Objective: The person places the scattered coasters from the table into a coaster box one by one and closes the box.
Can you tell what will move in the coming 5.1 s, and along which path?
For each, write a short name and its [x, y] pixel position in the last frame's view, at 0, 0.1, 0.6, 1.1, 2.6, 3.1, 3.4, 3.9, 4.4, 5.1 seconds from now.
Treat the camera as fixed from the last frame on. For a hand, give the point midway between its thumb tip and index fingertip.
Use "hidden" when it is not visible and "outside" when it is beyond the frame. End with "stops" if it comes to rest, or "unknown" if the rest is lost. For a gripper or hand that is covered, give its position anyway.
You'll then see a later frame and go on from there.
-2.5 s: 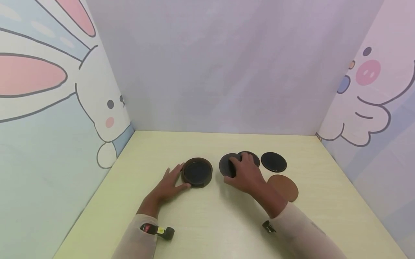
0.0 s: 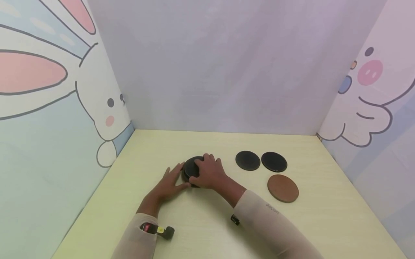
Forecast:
right hand: [193, 172] [192, 172] [192, 168] [202, 165] [237, 158] [239, 160] [240, 161] stops

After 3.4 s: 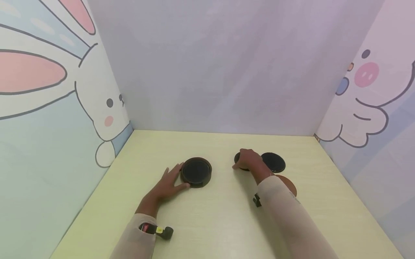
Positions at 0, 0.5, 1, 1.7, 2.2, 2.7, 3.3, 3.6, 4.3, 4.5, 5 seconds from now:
black round coaster: [245, 160] [245, 161] [245, 161] [244, 160] [244, 160] [241, 156] [228, 151] [223, 152] [206, 162] [202, 164] [196, 168]
right hand: [238, 161] [240, 163] [240, 162] [241, 163] [241, 162] [236, 157] [222, 152] [216, 153] [199, 163] [196, 166] [191, 170]

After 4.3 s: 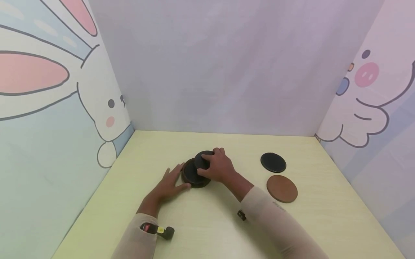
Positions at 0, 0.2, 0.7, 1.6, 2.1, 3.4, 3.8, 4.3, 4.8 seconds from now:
black round coaster: [207, 162] [203, 164] [197, 168] stops
right hand: [200, 163] [197, 166] [192, 170] [191, 171] [192, 170] [222, 151] [241, 154] [255, 157] [263, 162]

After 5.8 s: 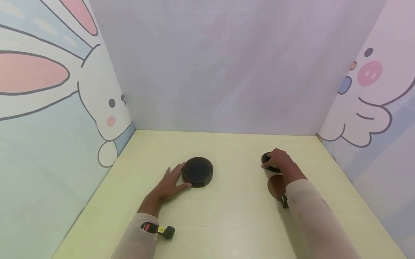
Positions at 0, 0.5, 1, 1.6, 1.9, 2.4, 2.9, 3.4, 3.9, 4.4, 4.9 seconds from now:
black round coaster: [274, 162] [273, 162] [273, 162] [272, 161] [272, 160] [272, 159] [266, 156] [256, 153] [242, 155] [228, 157] [213, 162]
right hand: [268, 161] [269, 162] [268, 162] [268, 161] [268, 161] [268, 161] [262, 157] [252, 155] [237, 157] [223, 161] [208, 166]

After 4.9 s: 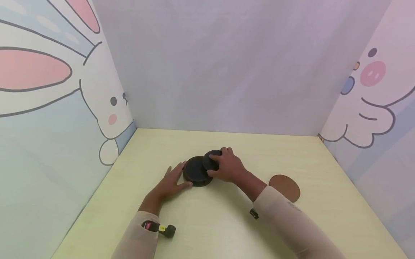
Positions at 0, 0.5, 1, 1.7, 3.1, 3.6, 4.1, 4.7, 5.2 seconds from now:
black round coaster: [215, 161] [205, 165] [199, 167] stops
right hand: [209, 165] [199, 169] [194, 170] [193, 169] [207, 164] [222, 164] [236, 170] [255, 174] [272, 180]

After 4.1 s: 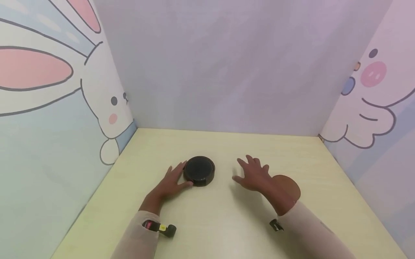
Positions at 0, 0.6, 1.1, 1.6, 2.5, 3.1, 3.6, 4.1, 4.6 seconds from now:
brown round lid: [286, 188] [286, 188] [286, 188] [285, 189] [285, 189] [284, 188] [282, 187] [282, 183] [279, 178]
right hand: [237, 170] [256, 174] [272, 180] [276, 188] [281, 191] [279, 191] [277, 189] [277, 185] [274, 179]

